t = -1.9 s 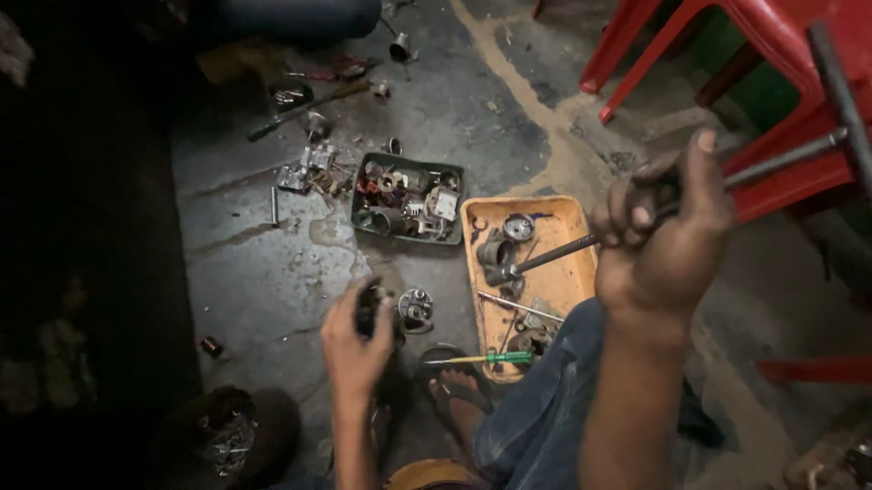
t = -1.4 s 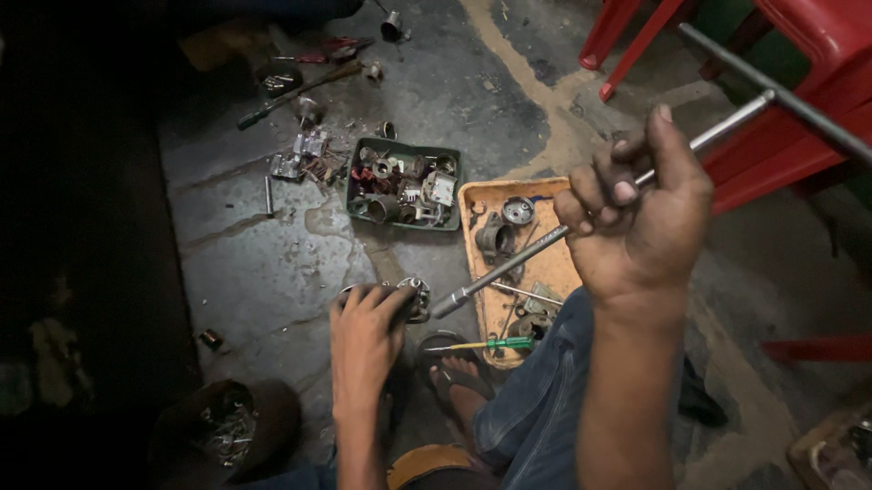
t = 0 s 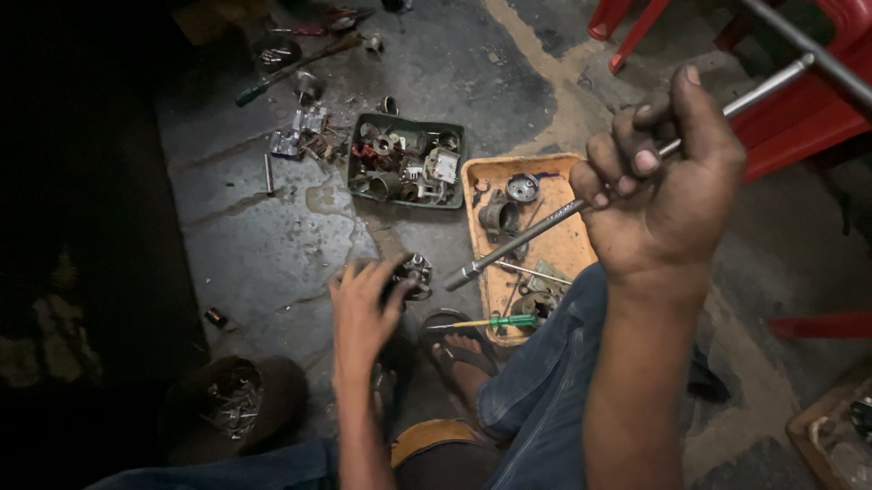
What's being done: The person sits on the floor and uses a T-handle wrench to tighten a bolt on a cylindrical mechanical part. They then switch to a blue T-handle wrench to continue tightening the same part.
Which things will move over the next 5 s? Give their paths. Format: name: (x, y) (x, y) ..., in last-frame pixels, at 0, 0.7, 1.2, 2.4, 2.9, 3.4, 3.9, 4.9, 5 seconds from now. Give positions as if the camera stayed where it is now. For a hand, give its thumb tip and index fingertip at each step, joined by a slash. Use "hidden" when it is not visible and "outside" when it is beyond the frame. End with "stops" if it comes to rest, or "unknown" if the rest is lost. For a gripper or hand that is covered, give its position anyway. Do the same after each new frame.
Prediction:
silver T-handle socket wrench: (661, 152) (690, 166) (685, 173) (671, 169) (674, 170) (671, 167) (688, 180) (762, 217) (772, 224)
hollow cylindrical motor casing: hidden hidden (368, 279) hidden hidden hidden hidden (336, 299) (336, 299)
starter motor body with solenoid: (406, 279) (404, 280) (406, 281) (406, 279) (402, 280) (399, 279) (399, 281) (388, 284) (387, 284)
left hand: (405, 284)/(400, 254) (418, 289)/(368, 241) (404, 296)/(401, 270) (405, 296)/(401, 268) (411, 283)/(397, 267) (414, 282)/(397, 263) (412, 281)/(394, 265) (450, 295)/(440, 271) (498, 294)/(500, 270)
right hand: (696, 80)/(651, 127) (726, 95)/(679, 143) (719, 102)/(675, 151) (697, 102)/(657, 147) (702, 98)/(660, 145) (702, 95)/(657, 146) (728, 104)/(675, 158) (819, 146)/(754, 193) (830, 152)/(765, 197)

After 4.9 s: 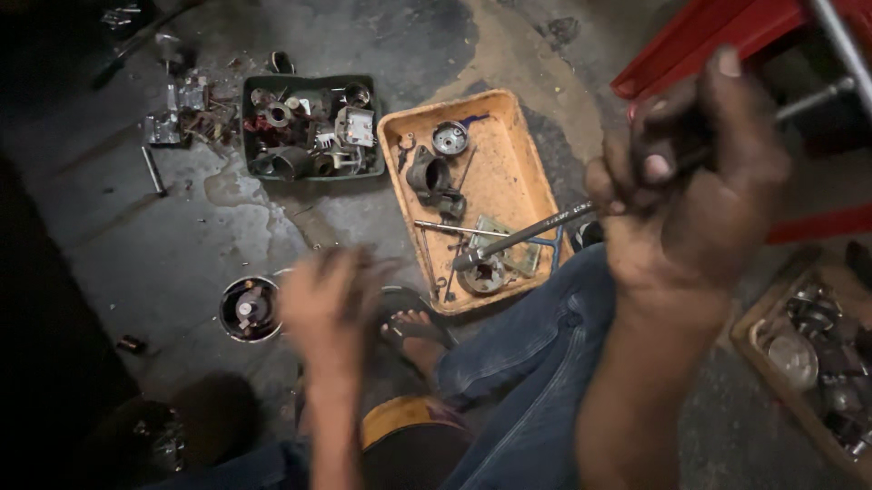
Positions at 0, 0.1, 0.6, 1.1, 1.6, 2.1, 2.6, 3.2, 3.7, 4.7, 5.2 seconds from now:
silver T-handle socket wrench: (681, 163) (693, 167) (668, 175) (663, 167) (644, 170) (623, 164) (598, 171) (476, 241) (414, 314) (380, 296) (370, 320)
hollow cylindrical motor casing: (253, 309) (253, 309) (253, 309) (251, 304) (267, 311) (270, 303) (276, 306) (342, 272) (308, 265) (235, 211) (234, 232)
starter motor body with solenoid: (308, 281) (306, 282) (306, 282) (307, 289) (316, 290) (313, 291) (313, 280) (346, 235) (315, 230) (286, 269) (286, 269)
left hand: (383, 277)/(366, 255) (437, 263)/(435, 238) (368, 293)/(332, 264) (330, 312)/(289, 293) (319, 350)/(317, 341) (272, 342)/(291, 273) (300, 332)/(279, 276) (356, 293)/(325, 248) (336, 282)/(292, 241) (267, 205)/(176, 167) (252, 222)/(175, 198)
right hand: (739, 69)/(671, 135) (753, 74)/(685, 137) (763, 69)/(700, 138) (739, 66)/(682, 129) (716, 86)/(675, 146) (675, 65)/(629, 132) (652, 100)/(615, 140) (473, 249)/(471, 251) (441, 359)/(436, 383) (402, 337)/(410, 362) (390, 362)/(400, 385)

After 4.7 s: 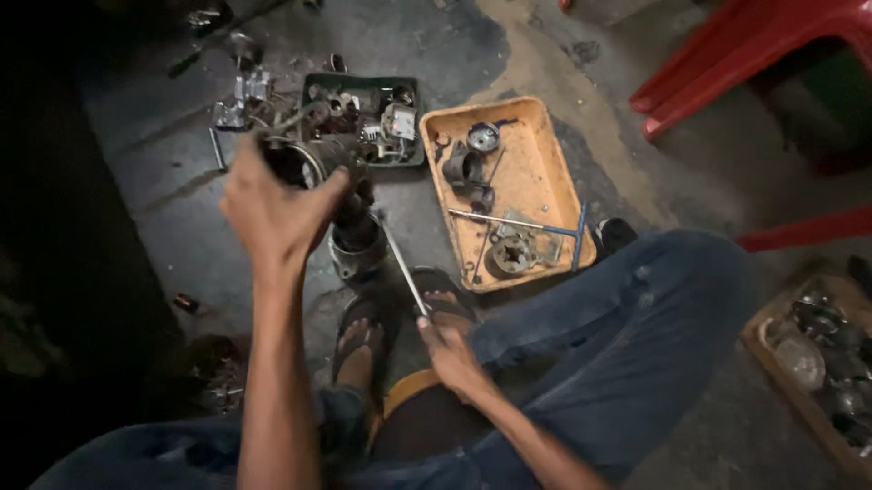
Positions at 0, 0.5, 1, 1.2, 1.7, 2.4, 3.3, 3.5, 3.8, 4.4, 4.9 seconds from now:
silver T-handle socket wrench: (409, 279) (397, 294) (404, 285) (405, 281) (414, 287) (402, 325) (384, 345) (392, 337) (482, 293) (474, 266) (460, 270)
hollow cylindrical motor casing: (308, 171) (298, 196) (264, 200) (262, 201) (261, 197) (321, 110) (477, 234) stops
starter motor body with solenoid: (356, 237) (356, 237) (356, 237) (356, 237) (356, 237) (356, 237) (356, 237) (356, 237) (343, 233) (382, 190) (364, 217)
left hand: (333, 170)/(261, 131) (313, 189)/(249, 164) (285, 192)/(233, 170) (280, 192)/(221, 170) (273, 205)/(230, 171) (348, 151)/(301, 82) (454, 225)/(458, 222) (362, 219)/(339, 185) (351, 227)/(335, 208) (352, 237)/(338, 174) (355, 268)/(331, 241)
right hand: (428, 318)/(432, 344) (416, 340)/(423, 365) (416, 337)/(418, 329) (417, 342)/(418, 310) (423, 347)/(420, 317) (416, 391)/(412, 375) (413, 423)/(407, 403) (405, 407)/(401, 397) (460, 356)/(451, 389) (461, 313)/(450, 353) (454, 309)/(446, 347)

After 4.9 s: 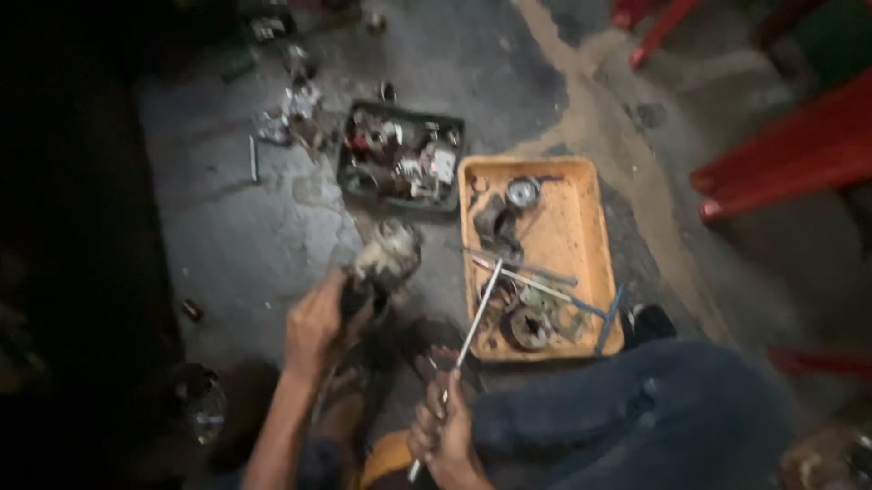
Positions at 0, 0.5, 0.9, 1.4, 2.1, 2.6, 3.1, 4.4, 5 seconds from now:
silver T-handle socket wrench: (469, 340) (449, 316) (455, 332) (437, 276) (417, 330) stops
blue T-handle wrench: (545, 289) (545, 289) (545, 289) (545, 289) (545, 289) (549, 289) (603, 212) (416, 243) (428, 247)
starter motor body with solenoid: (377, 269) (375, 281) (375, 277) (371, 278) (367, 284) (376, 282) stops
left hand: (365, 303)/(344, 273) (391, 295)/(355, 262) (388, 287)/(361, 257) (373, 290)/(349, 262) (371, 291)/(345, 270) (351, 272)/(347, 264) (347, 259)/(342, 259) (365, 294)/(357, 272) (356, 291)/(347, 273)
right hand: (458, 365)/(442, 405) (438, 305)/(433, 328) (439, 313)/(439, 325) (434, 291)/(439, 295) (431, 310)/(448, 314) (592, 262)/(584, 278) (695, 159)/(657, 171) (488, 173)/(472, 188) (497, 191)/(494, 184)

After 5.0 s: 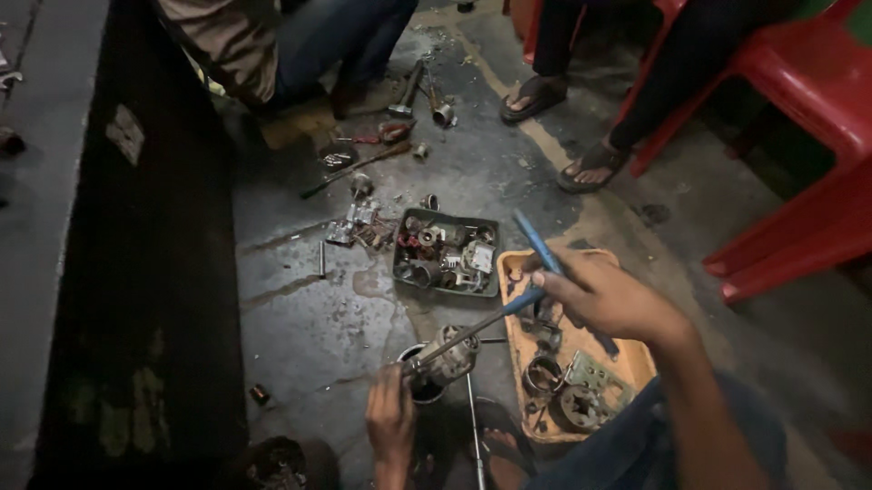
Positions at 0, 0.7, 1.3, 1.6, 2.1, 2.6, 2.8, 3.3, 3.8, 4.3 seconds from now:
blue T-handle wrench: (501, 313) (485, 297) (472, 307) (484, 301) (494, 296) (492, 289) (482, 292) (478, 291) (483, 287) (475, 294)
left hand: (405, 376)/(397, 358) (437, 380)/(409, 345) (434, 375)/(411, 345) (432, 373)/(405, 338) (433, 377)/(415, 347) (433, 376)/(410, 348) (433, 371)/(405, 340) (417, 363)/(392, 345) stops
right hand: (541, 274)/(536, 269) (483, 250)/(512, 244) (460, 260)/(497, 268) (501, 228)/(512, 235) (547, 233)/(531, 221) (567, 235)/(531, 232) (527, 225)/(506, 243) (532, 234)/(510, 245) (526, 251)/(522, 250) (515, 241)/(499, 244)

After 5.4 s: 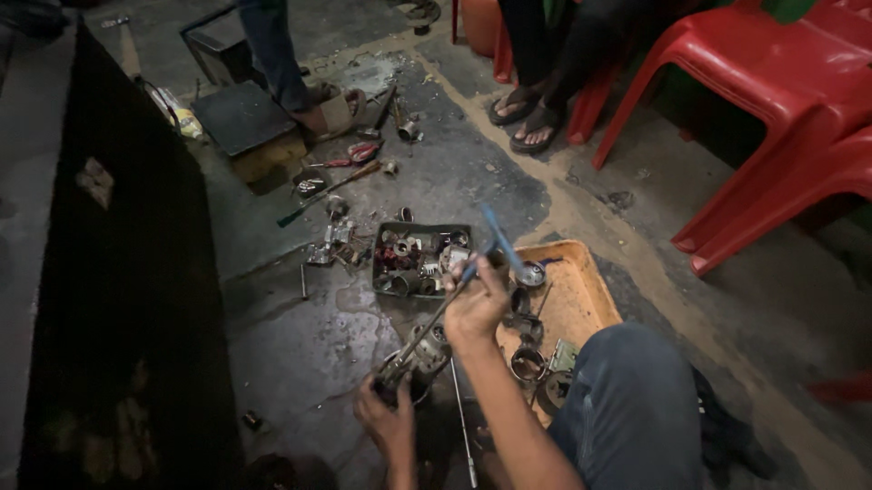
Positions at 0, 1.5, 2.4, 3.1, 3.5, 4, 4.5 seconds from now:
blue T-handle wrench: (452, 295) (462, 299) (452, 304) (456, 298) (471, 294) (468, 304) (464, 293)
right hand: (492, 255)/(486, 255) (493, 253)/(492, 255) (501, 244)/(481, 260) (498, 248)/(479, 258) (515, 260)/(494, 260) (505, 245)/(481, 262) (494, 256)/(496, 256)

